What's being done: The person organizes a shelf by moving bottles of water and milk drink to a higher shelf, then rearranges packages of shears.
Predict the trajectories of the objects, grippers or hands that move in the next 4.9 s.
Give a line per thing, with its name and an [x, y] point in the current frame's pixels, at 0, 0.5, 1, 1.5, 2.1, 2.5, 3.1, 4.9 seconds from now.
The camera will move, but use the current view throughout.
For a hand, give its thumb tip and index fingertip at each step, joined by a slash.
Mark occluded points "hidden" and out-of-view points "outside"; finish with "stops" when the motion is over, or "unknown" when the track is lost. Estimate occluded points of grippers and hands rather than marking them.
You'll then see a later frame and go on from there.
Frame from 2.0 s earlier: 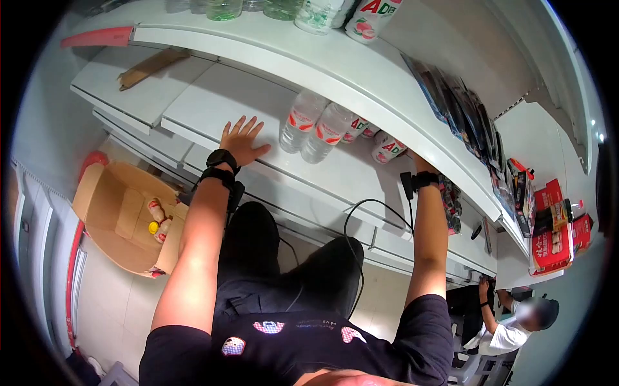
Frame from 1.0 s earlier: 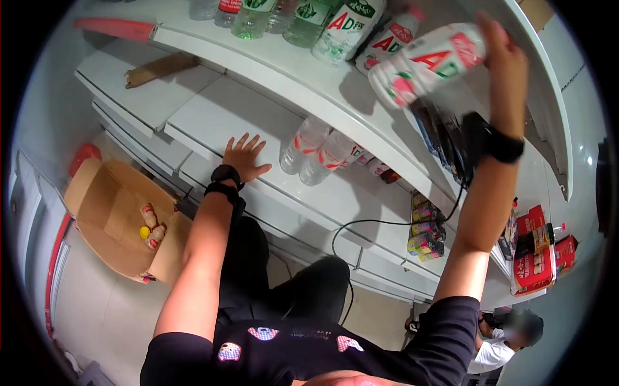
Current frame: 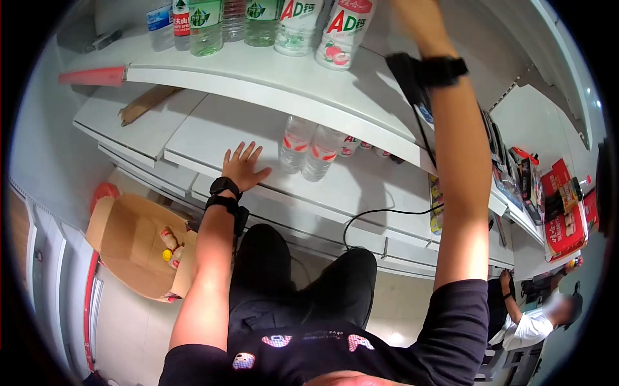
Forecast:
white AD milk bottle with pink cap: [349, 145] [349, 145] [349, 145] [382, 215] [405, 34] [386, 30] [383, 38] [385, 31]
right hand: outside [370, 184]/[374, 183] [378, 120]/[386, 113] [394, 219]/[407, 200] outside outside [378, 29]/[390, 31] [439, 3]/[453, 24]

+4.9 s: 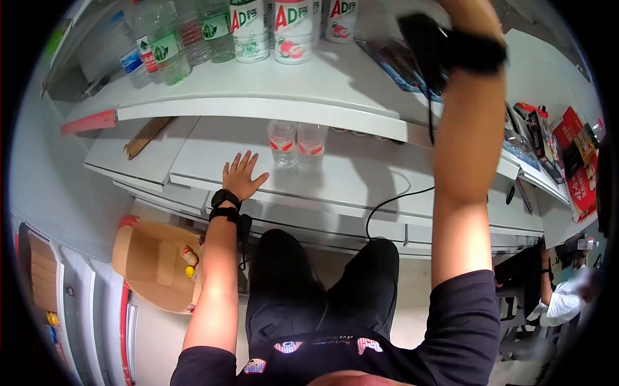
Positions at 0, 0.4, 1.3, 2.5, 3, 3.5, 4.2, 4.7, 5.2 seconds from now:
white AD milk bottle with pink cap: [358, 134] [358, 134] [367, 139] [333, 13] stops
white AD milk bottle with pink cap: [353, 129] [353, 129] [353, 129] [353, 129] [353, 129] [353, 129] [353, 129] [383, 185] [358, 62]
right hand: outside [362, 271]/[358, 251] [384, 114]/[387, 103] outside outside [340, 278]/[366, 252] [376, 96]/[382, 89] [379, 176]/[394, 161] outside

